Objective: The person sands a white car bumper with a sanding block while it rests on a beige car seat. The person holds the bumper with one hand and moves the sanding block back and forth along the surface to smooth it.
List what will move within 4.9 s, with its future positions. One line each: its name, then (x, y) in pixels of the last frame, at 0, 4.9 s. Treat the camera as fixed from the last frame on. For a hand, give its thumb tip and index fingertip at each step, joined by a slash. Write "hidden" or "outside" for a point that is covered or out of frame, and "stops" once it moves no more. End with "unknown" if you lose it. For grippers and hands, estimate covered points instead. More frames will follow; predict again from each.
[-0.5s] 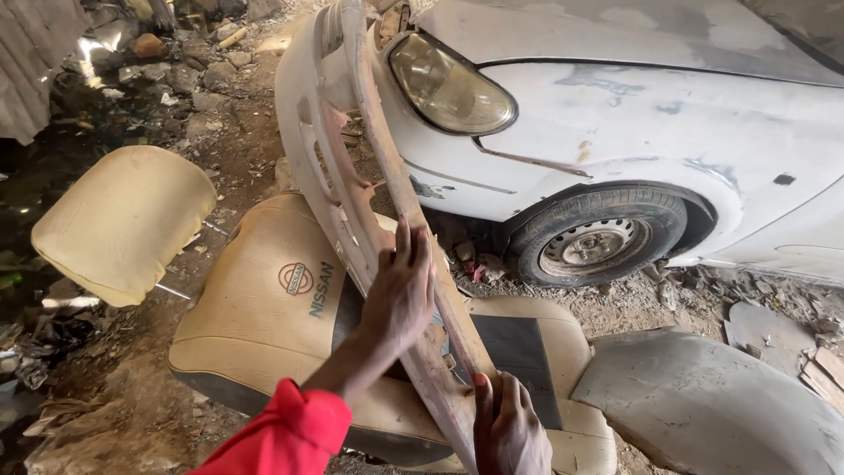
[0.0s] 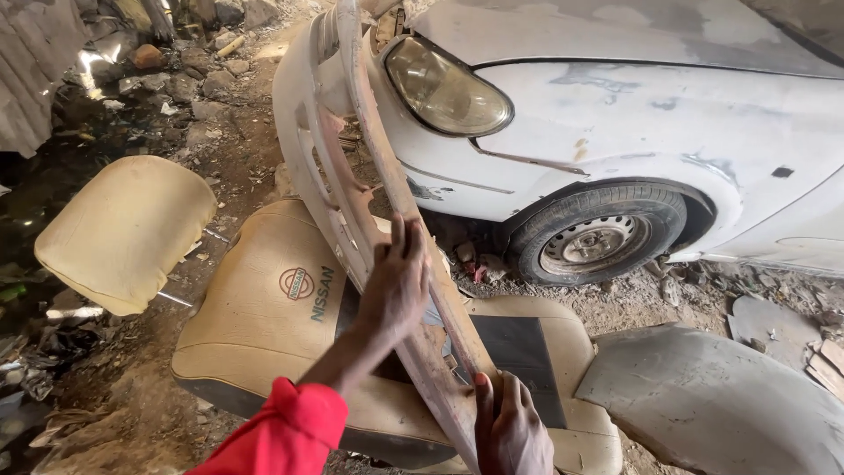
small sanding block: (410, 237) (375, 256)
left hand: (430, 258)/(416, 219) (394, 281)/(372, 241)

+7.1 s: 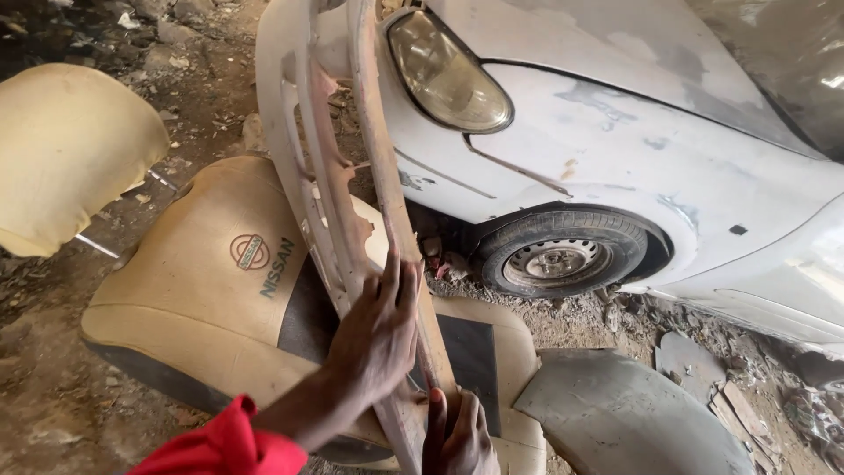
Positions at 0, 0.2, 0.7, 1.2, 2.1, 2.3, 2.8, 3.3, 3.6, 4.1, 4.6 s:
white car bumper: (350, 231) (354, 223) (348, 213) stops
small sanding block: (406, 278) (398, 228) (398, 230) (398, 226) (398, 219) (408, 272) (406, 264) (412, 267) (406, 236) (401, 234) (401, 229)
left hand: (400, 295)/(408, 241) (402, 280)/(401, 227) (396, 284)/(406, 228) (404, 279)/(403, 226) (398, 256)/(397, 205) (399, 322)/(413, 262) (399, 317)/(408, 255) (402, 320)/(413, 262) (402, 269)/(408, 220) (402, 276)/(403, 224) (400, 254)/(399, 201)

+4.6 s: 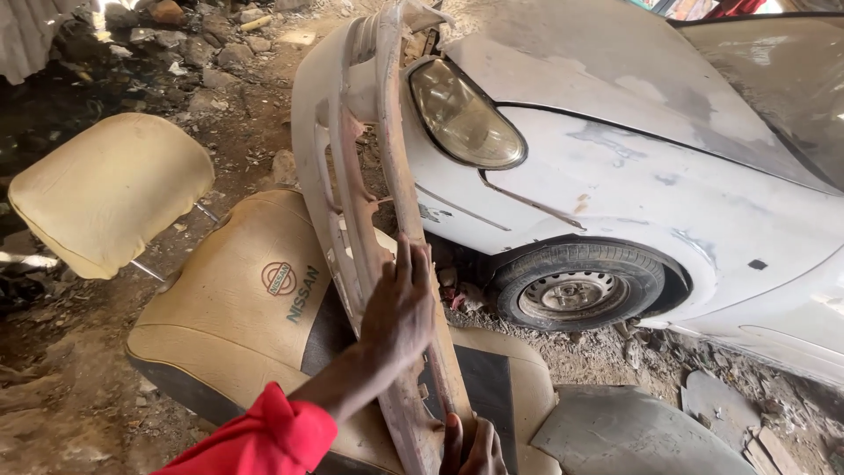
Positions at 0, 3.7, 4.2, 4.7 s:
small sanding block: (415, 261) (292, 275) (306, 280) (309, 276)
left hand: (414, 285)/(414, 236) (296, 284)/(292, 271) (300, 297)/(297, 270) (302, 293)/(295, 268)

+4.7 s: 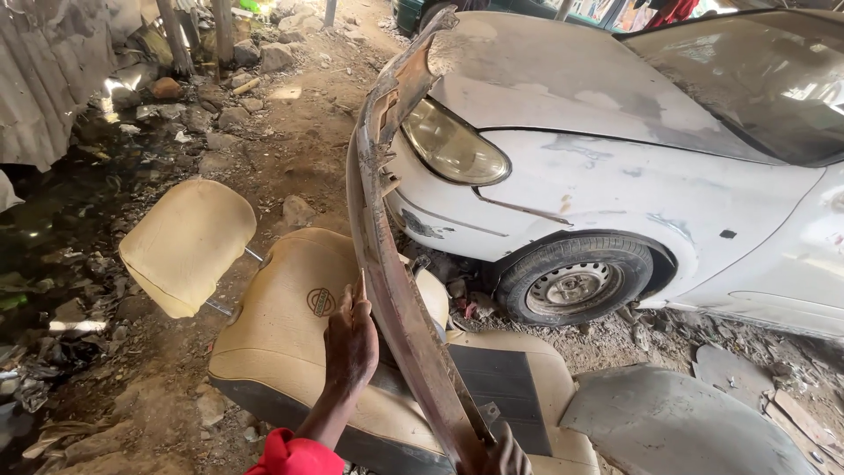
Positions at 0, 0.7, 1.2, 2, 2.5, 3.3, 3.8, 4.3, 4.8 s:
small sanding block: (361, 289) (386, 288) (374, 294) (395, 314) (400, 316) (396, 322) (393, 292) (386, 277) (385, 271)
left hand: (361, 301)/(346, 286) (398, 305)/(379, 277) (387, 306)/(359, 273) (412, 332)/(394, 301) (412, 327)/(389, 290) (411, 328)/(390, 289) (401, 305)/(383, 273) (399, 295)/(379, 262) (396, 300)/(384, 262)
right hand: (447, 451)/(495, 405) (459, 455)/(483, 414) (430, 323)/(443, 365) (425, 319)/(444, 358) (426, 320)/(438, 361) (424, 319)/(435, 361) stops

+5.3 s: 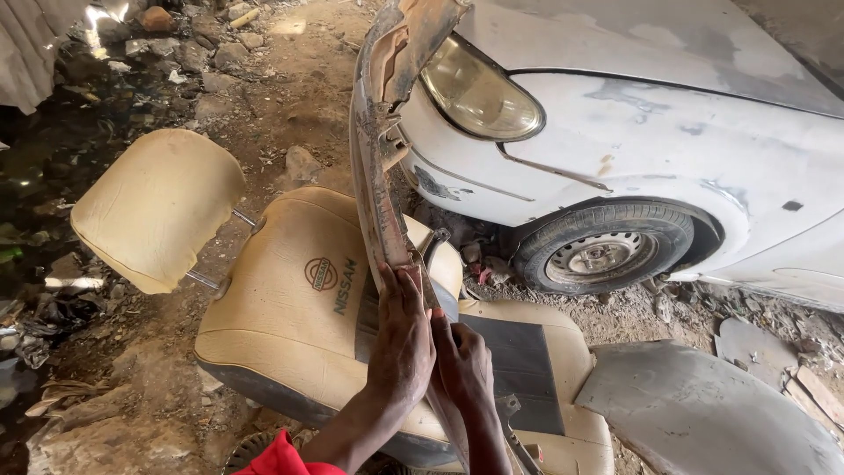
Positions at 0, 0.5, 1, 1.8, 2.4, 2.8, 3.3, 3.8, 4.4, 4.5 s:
small sanding block: (407, 282) (404, 271) (402, 272) (391, 240) (403, 280) (393, 252) (391, 248) (387, 235) stops
left hand: (428, 316)/(405, 274) (407, 309)/(402, 266) (397, 308)/(398, 255) (400, 279)/(389, 234) (403, 304)/(400, 255) (400, 290)/(394, 241) (402, 276)/(389, 233) (406, 264)/(377, 226) (391, 267)/(377, 231) (387, 254)/(375, 211)

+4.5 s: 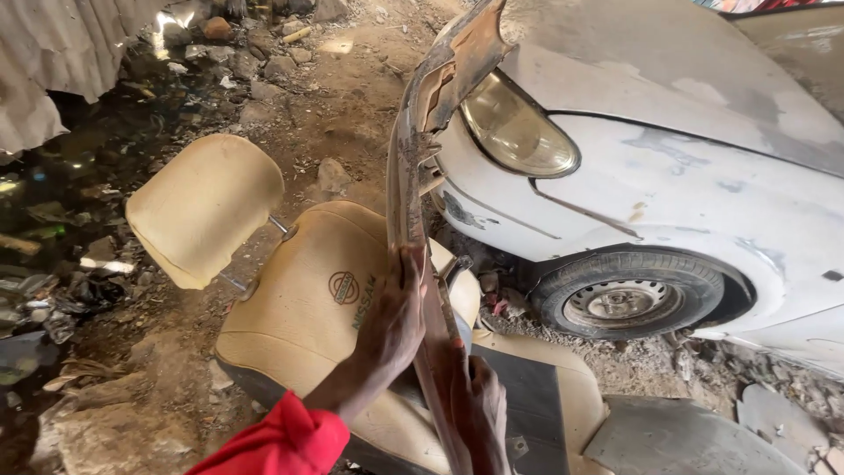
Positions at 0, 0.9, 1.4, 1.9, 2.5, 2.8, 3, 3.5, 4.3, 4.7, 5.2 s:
small sanding block: (413, 264) (410, 273) (411, 278) (410, 260) (413, 235) (412, 277) (406, 233) (409, 241) (414, 284) (417, 301) (410, 299)
left hand: (415, 278)/(408, 234) (413, 285)/(412, 241) (417, 282)/(416, 242) (418, 276)/(408, 233) (421, 266)/(406, 225) (412, 286)/(412, 247) (415, 270)/(402, 233) (414, 281)/(411, 242) (423, 289)/(416, 251) (425, 324)/(416, 286) (421, 337)/(417, 294)

